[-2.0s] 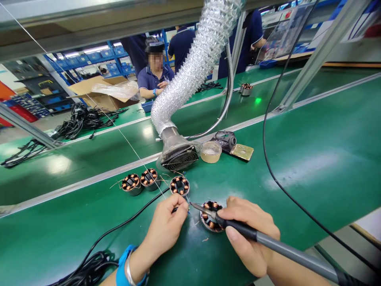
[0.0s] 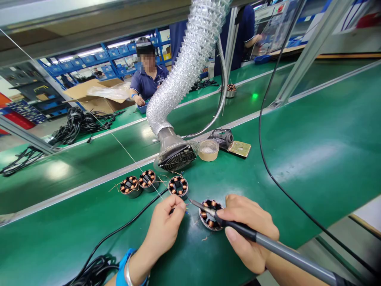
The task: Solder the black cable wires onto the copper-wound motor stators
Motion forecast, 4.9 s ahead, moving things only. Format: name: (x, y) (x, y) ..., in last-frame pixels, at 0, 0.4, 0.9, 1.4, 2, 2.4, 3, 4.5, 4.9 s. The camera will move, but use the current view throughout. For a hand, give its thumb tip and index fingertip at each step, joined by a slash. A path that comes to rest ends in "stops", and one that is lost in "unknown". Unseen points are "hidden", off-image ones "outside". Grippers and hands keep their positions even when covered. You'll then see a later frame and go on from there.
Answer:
soldering iron with grey handle: (262, 239) (237, 220) (222, 228) (227, 226) (231, 229) (269, 223) (263, 225) (257, 242) (226, 244)
black cable with wire ends: (175, 209) (187, 213) (188, 212) (187, 219) (187, 217) (188, 217) (188, 217) (190, 225) (191, 223)
left hand: (185, 203)/(181, 215) (188, 206)/(183, 221) (189, 209)/(185, 220) (190, 211)/(182, 222) (189, 209)/(184, 223) (188, 211)/(186, 223) (188, 211)/(185, 224) (191, 215)/(185, 231) (192, 220)/(192, 236)
right hand: (231, 228)/(219, 218) (213, 206)/(204, 197) (204, 213)/(194, 215) (202, 221)/(196, 213) (210, 213)/(200, 208) (235, 216)/(226, 209) (231, 219)/(222, 214) (226, 224)/(217, 207) (204, 222)/(191, 226)

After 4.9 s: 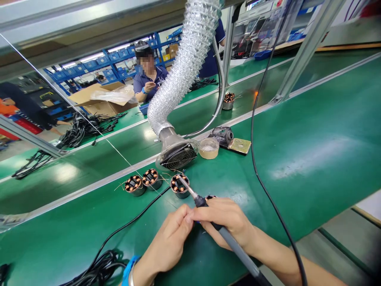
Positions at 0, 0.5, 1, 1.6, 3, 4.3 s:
soldering iron with grey handle: (225, 234) (224, 239) (232, 242) (232, 233) (268, 262) (268, 261)
right hand: (204, 215)/(192, 219) (207, 221)/(194, 221) (210, 227)/(203, 224) (209, 218)/(202, 212) (242, 250)/(226, 243) (241, 247)/(227, 242)

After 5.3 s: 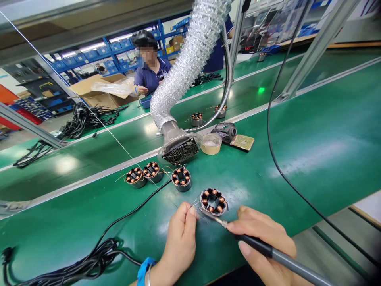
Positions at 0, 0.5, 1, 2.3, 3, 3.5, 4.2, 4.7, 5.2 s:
soldering iron with grey handle: (271, 252) (278, 251) (277, 221) (222, 216) (229, 211) (220, 215) (221, 229) (236, 204) (213, 199)
copper-wound motor stator: (213, 203) (213, 203) (213, 203) (213, 207) (212, 201) (210, 211) (213, 226) (219, 234) (219, 234)
copper-wound motor stator: (181, 179) (181, 179) (181, 179) (181, 179) (181, 179) (181, 179) (181, 179) (181, 179) (195, 194)
black cable with wire ends: (194, 207) (194, 207) (194, 207) (181, 212) (183, 214) (189, 209) (193, 219) (152, 275) (152, 275)
left hand: (194, 206)/(194, 223) (193, 206)/(194, 223) (193, 206)/(194, 223) (195, 207)/(188, 211) (195, 205)/(195, 211) (192, 205)/(192, 213) (192, 211)/(201, 227) (171, 192)/(176, 185) (189, 210)/(201, 199)
right hand: (245, 242)/(232, 232) (250, 238)/(236, 229) (248, 210)/(239, 200) (208, 208)/(200, 209) (211, 208)/(205, 200) (209, 218)/(200, 200) (211, 234)/(200, 216) (225, 225)/(220, 204) (198, 202)/(198, 182)

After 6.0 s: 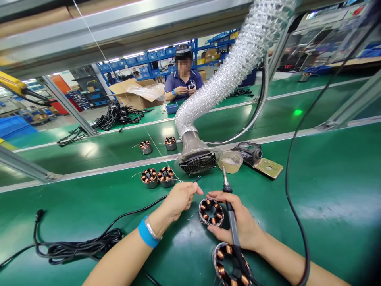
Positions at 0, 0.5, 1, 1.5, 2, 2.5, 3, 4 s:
soldering iron with grey handle: (232, 218) (232, 223) (235, 224) (245, 218) (230, 223) (225, 220) (220, 224) (217, 217)
copper-wound motor stator: (211, 213) (212, 211) (218, 210) (219, 209) hidden hidden hidden hidden
bundled black power cable: (89, 248) (89, 248) (89, 248) (96, 243) (99, 242) stops
left hand: (200, 183)/(199, 198) (201, 201)/(198, 215) (209, 227)/(205, 226) (198, 202)/(196, 210) (197, 212)/(201, 232) (195, 205)/(197, 213) (187, 196)/(190, 208) (199, 208)/(197, 217)
right hand: (213, 224)/(217, 199) (214, 224)/(217, 198) (220, 220)/(219, 199) (222, 206)/(226, 194) (208, 214)/(210, 212) (203, 207)/(206, 202) (200, 209)/(202, 206) (203, 202)/(200, 205)

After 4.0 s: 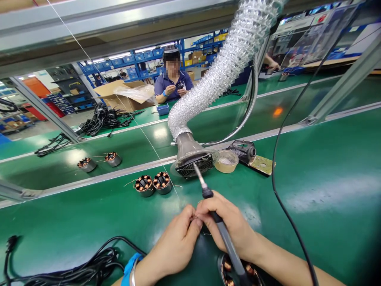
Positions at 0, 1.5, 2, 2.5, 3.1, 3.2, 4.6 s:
soldering iron with grey handle: (221, 226) (226, 219) (267, 200) (264, 199) (267, 212) (268, 215) (272, 218)
bundled black power cable: (89, 269) (96, 264) (97, 267) (99, 264) (101, 264) (101, 264) (103, 261)
left hand: (201, 216)/(199, 227) (196, 204)/(191, 214) (197, 200)/(192, 211) (197, 200)/(193, 210) (198, 200)/(194, 211) stops
right hand: (205, 210)/(202, 215) (208, 204)/(201, 199) (235, 198)/(228, 192) (232, 199)/(226, 194) (232, 210)/(224, 204) (233, 212)/(224, 206) (237, 213)/(226, 207)

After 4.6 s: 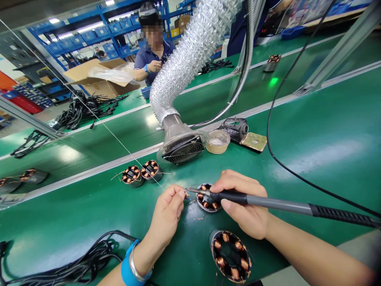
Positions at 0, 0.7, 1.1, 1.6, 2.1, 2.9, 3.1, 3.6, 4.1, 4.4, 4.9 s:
soldering iron with grey handle: (262, 202) (264, 201) (262, 204) (264, 209) (265, 208) (267, 207) (265, 206) (255, 205) (241, 205) (211, 202) (209, 206)
left hand: (187, 187)/(186, 198) (188, 188)/(186, 198) (186, 187)/(185, 197) (186, 187)/(185, 197) (187, 188)/(186, 197) (187, 189)/(187, 198) (188, 194)/(189, 202) (195, 212)/(197, 211) (185, 192)/(185, 202) (184, 184)/(182, 196) (183, 188)/(180, 198)
right hand: (225, 199)/(213, 194) (226, 198)/(214, 193) (225, 202)/(213, 196) (229, 206)/(217, 200) (231, 204)/(219, 199) (233, 202)/(221, 194) (232, 199)/(223, 186) (227, 197)/(217, 183) (211, 188)/(205, 174) (193, 184)/(184, 186) (190, 187)/(181, 187)

